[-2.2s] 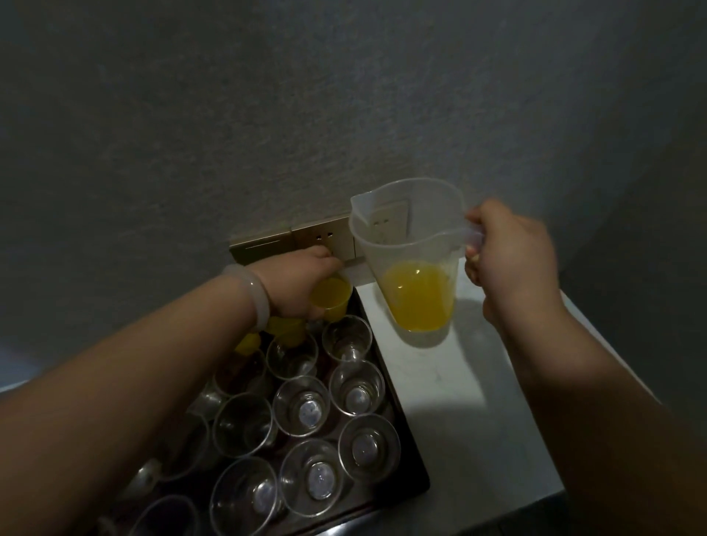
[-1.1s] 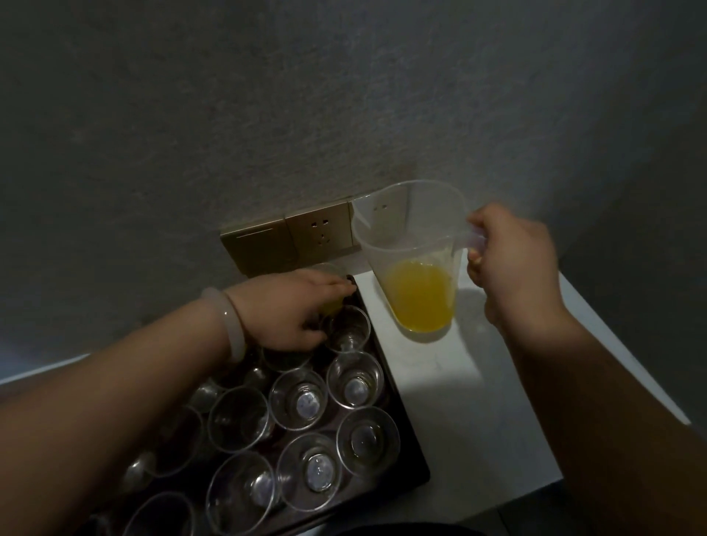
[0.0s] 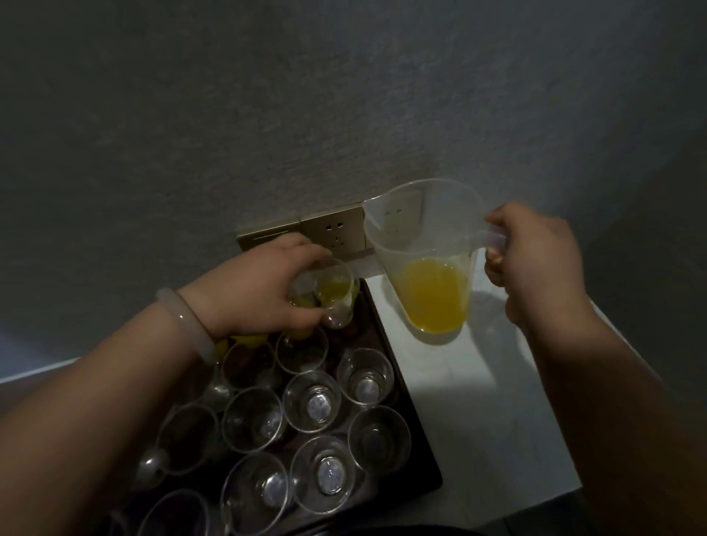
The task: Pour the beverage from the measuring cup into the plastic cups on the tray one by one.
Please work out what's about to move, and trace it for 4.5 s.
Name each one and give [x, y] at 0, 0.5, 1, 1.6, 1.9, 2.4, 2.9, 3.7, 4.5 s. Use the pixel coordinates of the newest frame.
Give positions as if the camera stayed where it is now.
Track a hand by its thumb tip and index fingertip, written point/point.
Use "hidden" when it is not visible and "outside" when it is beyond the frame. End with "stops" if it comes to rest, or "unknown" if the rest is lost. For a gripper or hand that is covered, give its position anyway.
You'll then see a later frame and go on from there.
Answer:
clear plastic measuring cup: [428, 257] [390, 270] [379, 273] [373, 282] [371, 283] [371, 280] [374, 280] [381, 275] [428, 268]
clear plastic cup: [328, 291] [298, 290] [299, 296] [301, 302] [299, 303] [301, 303] [300, 300] [306, 297] [309, 296]
left hand: [332, 316]/[339, 244] [318, 312]/[321, 237] [319, 317]/[320, 239] [320, 324]/[321, 248] [319, 327]/[318, 248] [318, 324]/[316, 248] [319, 321]/[318, 247] [325, 318]/[323, 246] [327, 318]/[320, 245]
right hand: [489, 209]/[475, 239] [399, 189]/[419, 222] [332, 182]/[369, 211] [313, 189]/[354, 222] [309, 191]/[352, 220] [310, 187]/[353, 215] [315, 183]/[358, 211] [321, 178]/[369, 205] [488, 193]/[496, 218]

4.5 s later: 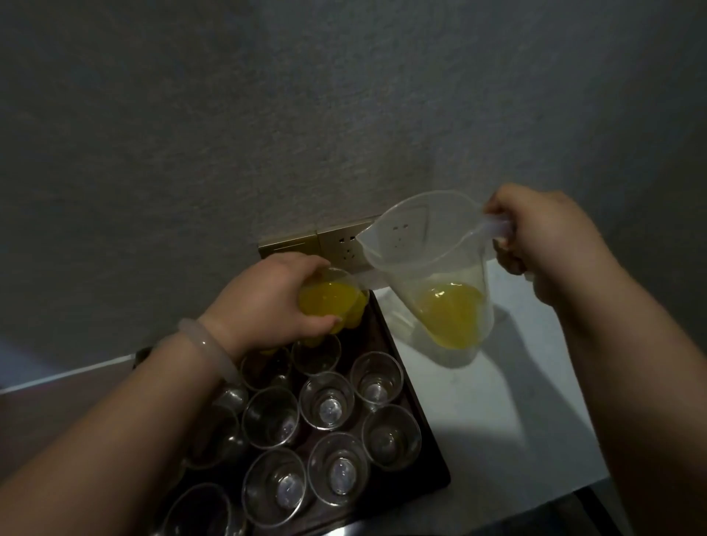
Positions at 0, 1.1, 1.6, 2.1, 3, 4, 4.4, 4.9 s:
clear plastic measuring cup: [435, 271] [446, 283] [437, 282] [426, 288] [403, 271] [406, 274] [408, 273] [392, 259]
clear plastic cup: [327, 298] [368, 328] [364, 333] [367, 336] [363, 341] stops
clear plastic cup: [316, 354] [316, 354] [316, 354] [316, 354] [319, 352] [317, 350] [313, 340] [285, 283]
left hand: [343, 318]/[336, 253] [362, 339]/[395, 296] [359, 344]/[389, 305] [359, 329]/[390, 293] [308, 371]/[342, 317] [312, 368]/[338, 311] [314, 360]/[332, 298] [298, 310]/[296, 241]
right hand: [486, 206]/[493, 227] [496, 241]/[493, 249] [489, 255]/[473, 265] [475, 263]/[464, 274] [464, 247]/[439, 264] [464, 253]/[439, 262] [466, 250]/[442, 263] [455, 238]/[443, 260]

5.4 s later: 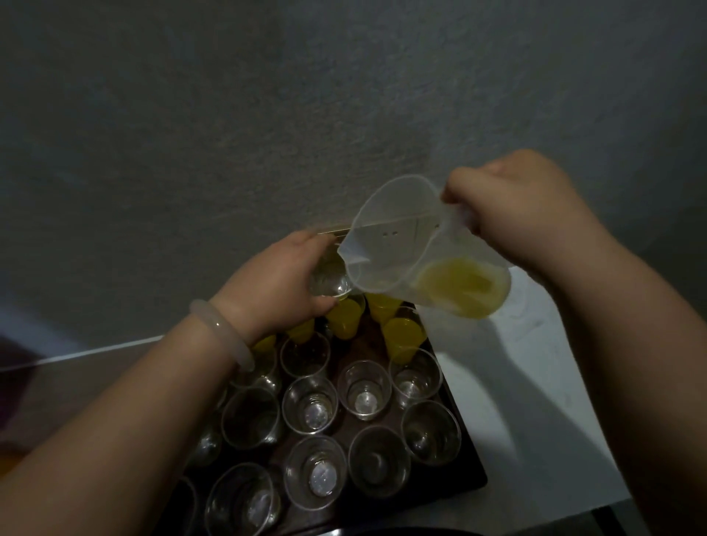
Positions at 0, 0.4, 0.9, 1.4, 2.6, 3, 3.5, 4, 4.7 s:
clear plastic measuring cup: [422, 250] [414, 254] [412, 252] [402, 253] [388, 255] [402, 258] [412, 248] [440, 245] [427, 241]
clear plastic cup: [334, 271] [334, 281] [334, 282] [332, 288] [332, 289] [330, 289] [332, 297] [358, 316] [361, 332]
left hand: [341, 297]/[341, 226] [349, 305]/[350, 240] [350, 305]/[343, 237] [348, 309]/[337, 241] [350, 307]/[338, 246] [349, 304]/[334, 243] [346, 314]/[334, 247] [365, 342]/[386, 268] [360, 349]/[393, 291]
right hand: [436, 184]/[469, 223] [385, 181]/[432, 198] [358, 175]/[402, 193] [339, 177]/[380, 191] [314, 181]/[355, 192] [358, 186]/[404, 201] [456, 185]/[466, 211] [499, 189]/[495, 228] [477, 185]/[487, 226]

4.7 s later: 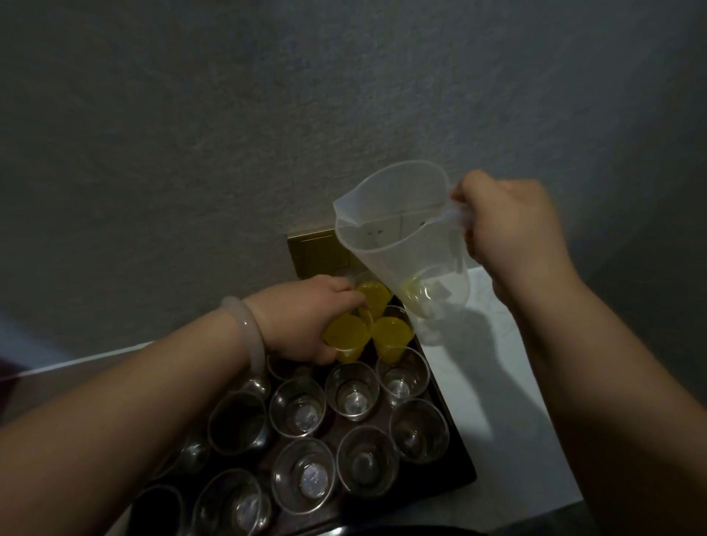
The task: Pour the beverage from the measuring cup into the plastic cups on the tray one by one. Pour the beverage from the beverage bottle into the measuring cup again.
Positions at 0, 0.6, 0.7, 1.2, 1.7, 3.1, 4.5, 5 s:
clear plastic measuring cup: [408, 239] [410, 250] [409, 250] [405, 250] [401, 255] [113, 349] outside outside
clear plastic cup: [347, 333] [347, 350] [347, 351] [347, 354] [347, 361] stops
left hand: [346, 349]/[378, 290] [342, 357]/[380, 319] [346, 357]/[380, 320] [346, 361]/[372, 325] [334, 355]/[370, 311] [92, 434]/[110, 411] outside outside
right hand: [456, 182]/[467, 222] [456, 199]/[469, 237] [455, 200]/[470, 238] [450, 200]/[468, 237] [446, 206]/[459, 247] [186, 313]/[153, 369] [18, 427]/outside outside/[15, 479]

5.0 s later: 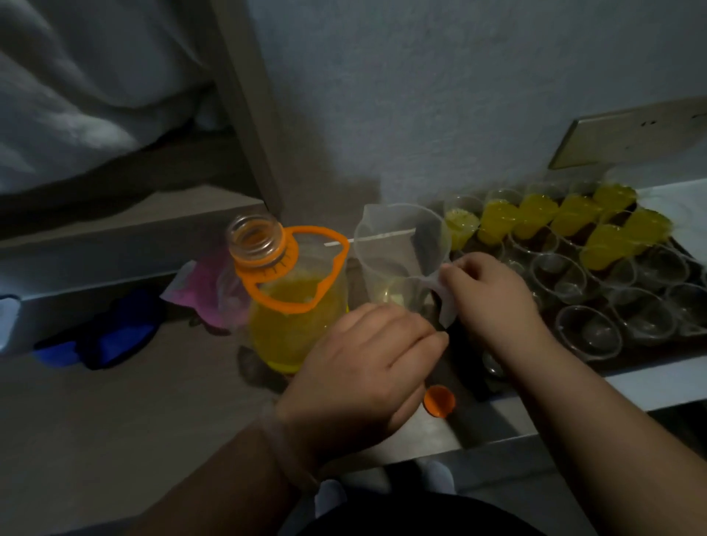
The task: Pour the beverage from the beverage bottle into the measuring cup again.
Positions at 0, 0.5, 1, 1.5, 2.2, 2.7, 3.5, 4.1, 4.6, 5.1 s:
clear plastic measuring cup: [400, 259] [379, 246] stops
large orange drink bottle: [289, 304] [301, 292] [311, 302] [321, 298] [314, 301] [316, 300] [316, 300] [293, 312] [291, 314] [285, 313]
left hand: [419, 352]/[433, 330] [323, 377]/[345, 345] [295, 374]/[249, 326] [311, 385]/[257, 341] [304, 387]/[242, 339] unknown
right hand: [442, 261]/[442, 279] [351, 278]/[342, 242] [269, 347]/[302, 278] [287, 331]/[307, 278] [279, 336]/[270, 299] [292, 332]/[278, 299] [339, 281]/[324, 228] [318, 270]/[336, 220] [305, 268]/[345, 223] [304, 259]/[343, 220]

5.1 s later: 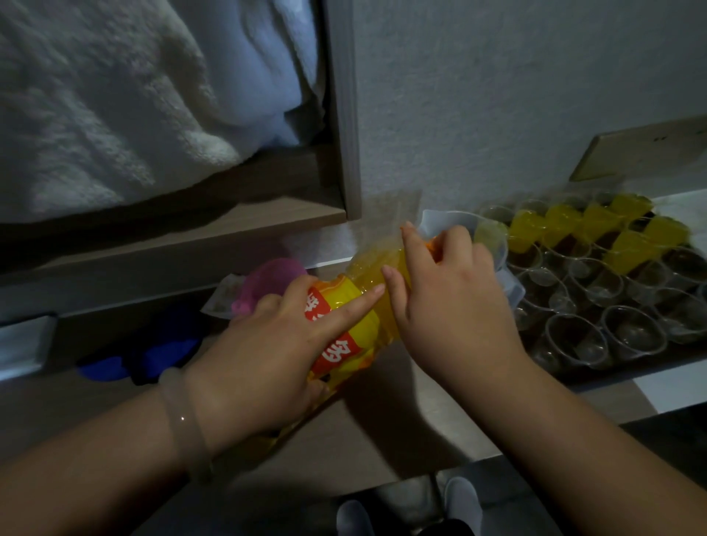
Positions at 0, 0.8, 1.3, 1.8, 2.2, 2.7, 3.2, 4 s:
large orange drink bottle: [345, 320] [347, 314] [350, 312] [351, 307] [350, 305] [346, 307] [345, 307] [351, 302]
left hand: [342, 382]/[382, 283] [341, 375]/[384, 272] [343, 367]/[397, 271] [344, 370]/[400, 270] [344, 368]/[400, 269] [335, 366]/[398, 270] [327, 366]/[401, 274] [330, 362]/[405, 270]
right hand: [391, 264]/[418, 228] [394, 271]/[392, 231] [373, 308]/[389, 221] [365, 297]/[386, 217] [373, 293]/[389, 217] [377, 286]/[391, 218] [379, 289]/[395, 218] [382, 286]/[401, 215]

